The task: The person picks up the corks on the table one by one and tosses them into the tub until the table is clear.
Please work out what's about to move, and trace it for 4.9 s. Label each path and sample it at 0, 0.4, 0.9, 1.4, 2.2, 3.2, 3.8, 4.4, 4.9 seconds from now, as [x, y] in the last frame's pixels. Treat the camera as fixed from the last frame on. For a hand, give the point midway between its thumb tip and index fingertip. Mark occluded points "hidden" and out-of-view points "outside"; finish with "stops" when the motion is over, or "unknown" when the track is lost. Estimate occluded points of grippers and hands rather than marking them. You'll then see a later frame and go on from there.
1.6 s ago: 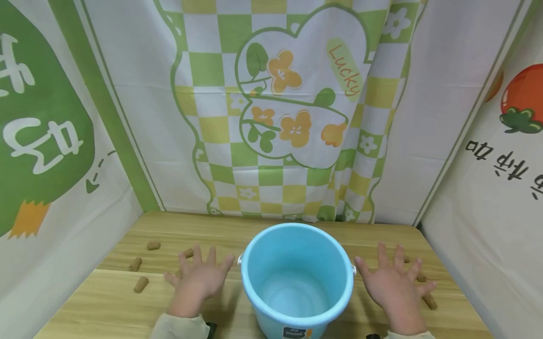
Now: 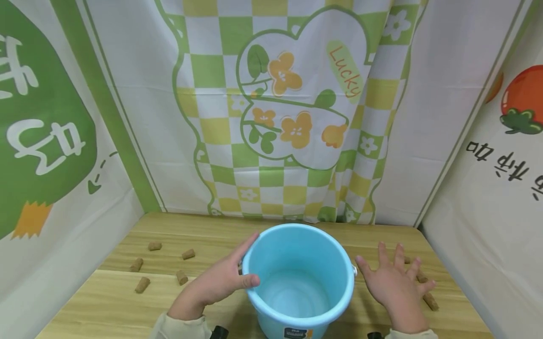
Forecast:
right hand: [360, 248] [359, 249] [359, 247] [365, 236] [397, 231] [440, 244] [452, 269] [432, 283] unknown

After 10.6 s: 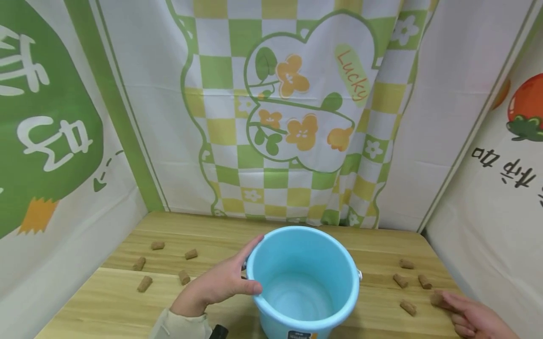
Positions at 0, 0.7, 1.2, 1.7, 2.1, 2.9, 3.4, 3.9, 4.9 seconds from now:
brown cork: [438, 299] [450, 258] [423, 222] [383, 206] [354, 206] [326, 221] [323, 224] [299, 318] [299, 318]
right hand: [429, 292] [444, 254] [415, 217] [370, 202] [340, 205] [313, 221] [311, 224] [308, 222] [351, 208]

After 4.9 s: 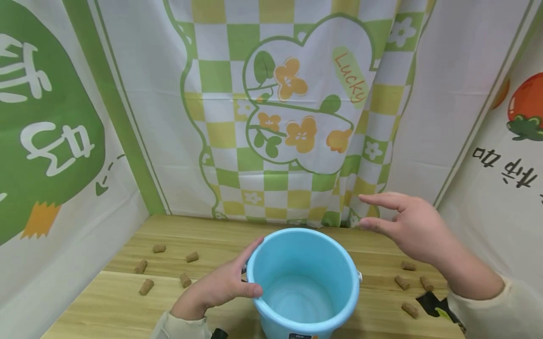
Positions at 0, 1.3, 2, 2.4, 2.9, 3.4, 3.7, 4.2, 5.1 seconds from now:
right hand: [349, 209] [429, 237] [432, 272] [425, 274] [420, 276] [411, 276] [414, 277] [415, 278] [415, 273]

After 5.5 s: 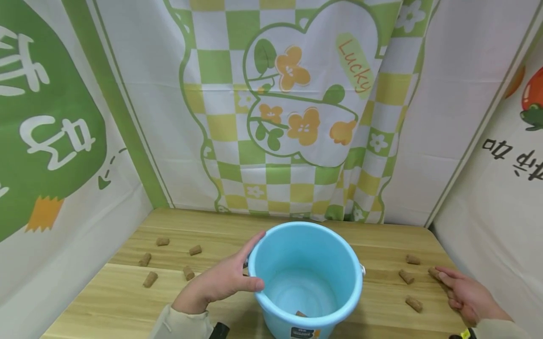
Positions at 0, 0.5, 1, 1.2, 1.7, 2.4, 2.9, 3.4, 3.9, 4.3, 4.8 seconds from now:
brown cork: [434, 273] [435, 273] [435, 273] [436, 273] [435, 274] [440, 274] [443, 271] [446, 258] [434, 235] [421, 222] [404, 216]
right hand: [423, 267] [426, 267] [425, 267] [425, 267] [424, 268] [429, 267] [434, 267] [438, 254] [427, 230] [415, 219] [399, 211]

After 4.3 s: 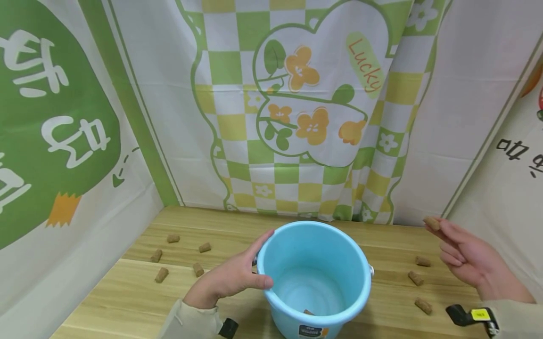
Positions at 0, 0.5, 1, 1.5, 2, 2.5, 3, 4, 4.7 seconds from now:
brown cork: [432, 223] [414, 216] [399, 214] [384, 216] [373, 218] [361, 224] [353, 227] [342, 230] [339, 231]
right hand: [425, 220] [409, 212] [393, 210] [377, 212] [364, 214] [354, 220] [345, 223] [334, 227] [332, 228]

